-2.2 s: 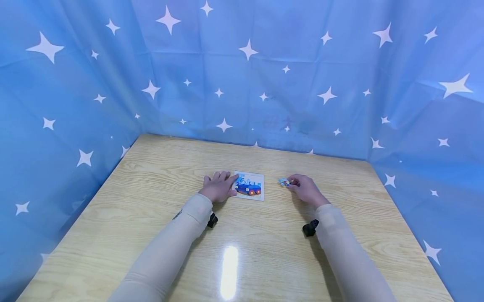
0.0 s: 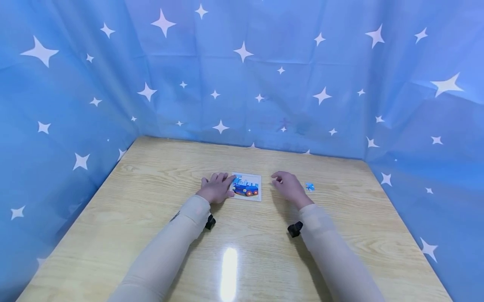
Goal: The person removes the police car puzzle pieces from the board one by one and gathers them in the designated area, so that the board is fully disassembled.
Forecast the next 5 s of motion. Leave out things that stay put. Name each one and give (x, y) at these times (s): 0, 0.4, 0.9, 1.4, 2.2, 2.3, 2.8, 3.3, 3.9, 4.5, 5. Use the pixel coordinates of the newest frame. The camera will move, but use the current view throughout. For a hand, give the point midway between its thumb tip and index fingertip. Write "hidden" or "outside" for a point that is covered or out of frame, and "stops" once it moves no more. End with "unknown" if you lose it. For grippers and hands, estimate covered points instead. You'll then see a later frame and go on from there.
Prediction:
right hand: (279, 179) (259, 181) (249, 180) stops

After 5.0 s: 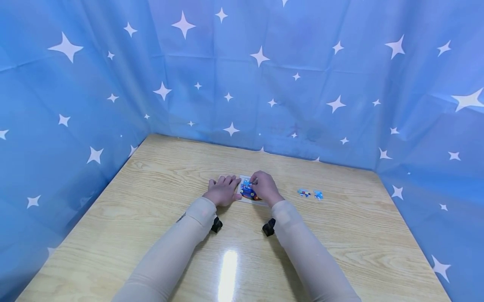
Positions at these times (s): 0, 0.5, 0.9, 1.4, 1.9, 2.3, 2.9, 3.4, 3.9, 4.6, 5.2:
light blue corner puzzle piece: (247, 183) (249, 183) (252, 183) (259, 183) (267, 184) (274, 185) (285, 186) (289, 190) (289, 191) (290, 192) hidden
right hand: (256, 185) (258, 185) (262, 185) (268, 185) (277, 186) (284, 187) (294, 190) (298, 193) (299, 195) (300, 194) (272, 193)

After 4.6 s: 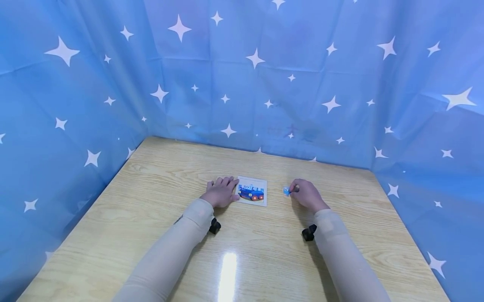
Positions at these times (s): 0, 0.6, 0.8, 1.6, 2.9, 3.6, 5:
right hand: (297, 194) (269, 193) stops

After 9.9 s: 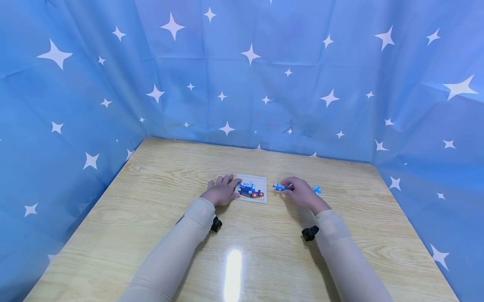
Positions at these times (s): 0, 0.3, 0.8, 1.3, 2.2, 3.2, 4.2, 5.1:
blue edge puzzle piece with car rear: (279, 187) (284, 190) (295, 193) (307, 201) (320, 203) hidden (320, 204) (320, 204)
right hand: (288, 188) (292, 190) (304, 194) (315, 202) (329, 205) (292, 192) (261, 188) (261, 187)

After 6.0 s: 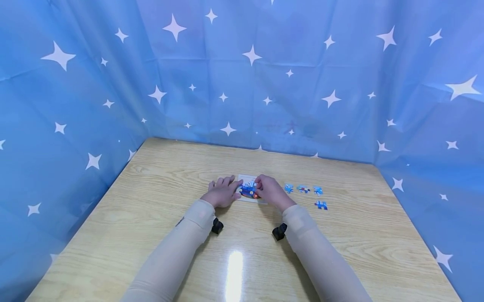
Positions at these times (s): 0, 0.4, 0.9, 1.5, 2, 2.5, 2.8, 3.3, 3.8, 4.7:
blue puzzle piece with car windshield: (252, 186) (253, 187) (255, 186) (261, 188) (265, 188) (268, 189) (271, 190) (274, 191) (280, 194) (296, 198)
right hand: (261, 188) (260, 187) (262, 186) (270, 189) (273, 191) (277, 191) (280, 192) (284, 193) (290, 195) (306, 199)

